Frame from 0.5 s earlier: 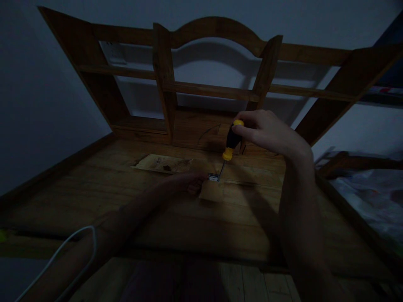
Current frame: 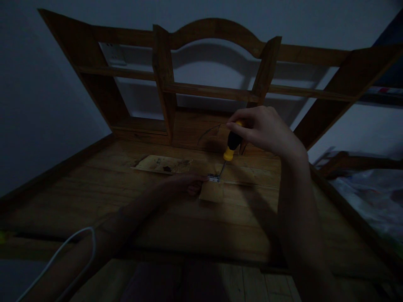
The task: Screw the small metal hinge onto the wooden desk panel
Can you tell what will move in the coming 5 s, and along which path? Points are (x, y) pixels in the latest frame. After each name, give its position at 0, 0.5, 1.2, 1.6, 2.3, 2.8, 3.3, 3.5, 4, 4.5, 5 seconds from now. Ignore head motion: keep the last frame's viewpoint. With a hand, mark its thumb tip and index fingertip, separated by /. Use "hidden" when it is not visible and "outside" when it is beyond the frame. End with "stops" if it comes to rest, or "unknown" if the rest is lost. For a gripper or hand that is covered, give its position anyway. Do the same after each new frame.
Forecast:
right hand: (230, 126)/(229, 129) (229, 133)/(223, 128) (224, 130)/(221, 122) (221, 133)/(221, 125) (219, 130)/(219, 125) (218, 129)/(224, 126) (219, 129)/(225, 126) (224, 128)/(222, 127) (225, 130)/(224, 125) (226, 132)/(224, 130) (224, 133)/(223, 125)

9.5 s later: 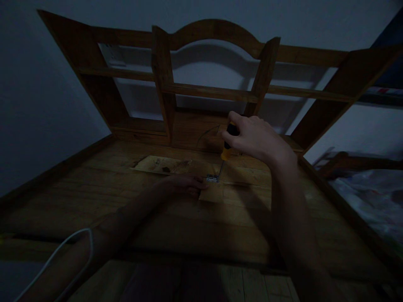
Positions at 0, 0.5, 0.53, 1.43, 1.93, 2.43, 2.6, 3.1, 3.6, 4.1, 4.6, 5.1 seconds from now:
right hand: (224, 133)/(228, 126) (227, 132)/(224, 132) (227, 131)/(225, 131) (225, 134)/(220, 127) (232, 130)/(226, 132) (224, 135)/(220, 131) (224, 133)/(219, 130) (222, 133)/(219, 127) (224, 131)/(220, 128) (222, 134)/(217, 127) (222, 134)/(219, 125) (216, 137)/(217, 124)

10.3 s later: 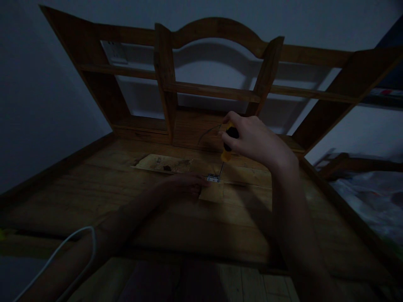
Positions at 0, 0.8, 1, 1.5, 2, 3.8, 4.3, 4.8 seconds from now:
right hand: (223, 134)/(224, 127) (222, 130)/(222, 128) (222, 129)/(226, 127) (225, 130)/(225, 127) (224, 129)/(224, 128) (216, 122)/(235, 132) (217, 119)/(232, 131) (218, 119)/(230, 131)

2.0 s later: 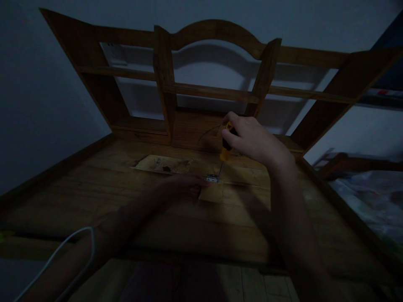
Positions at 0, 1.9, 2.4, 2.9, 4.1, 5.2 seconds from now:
left hand: (214, 186)/(205, 189) (212, 185)/(204, 189) (213, 184)/(206, 188) (212, 177)/(210, 185) unknown
right hand: (223, 129)/(223, 129) (215, 123)/(234, 132) (216, 120)/(231, 131) (217, 120)/(229, 132) (216, 121)/(229, 133) (223, 134)/(216, 127)

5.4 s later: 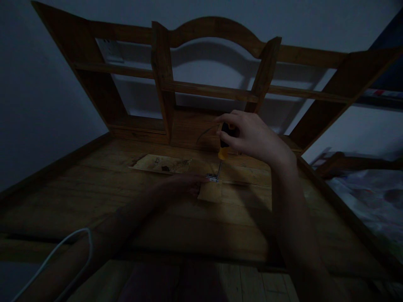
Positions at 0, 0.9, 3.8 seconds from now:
right hand: (223, 133)/(215, 125) (226, 131)/(224, 121) (229, 122)/(224, 125)

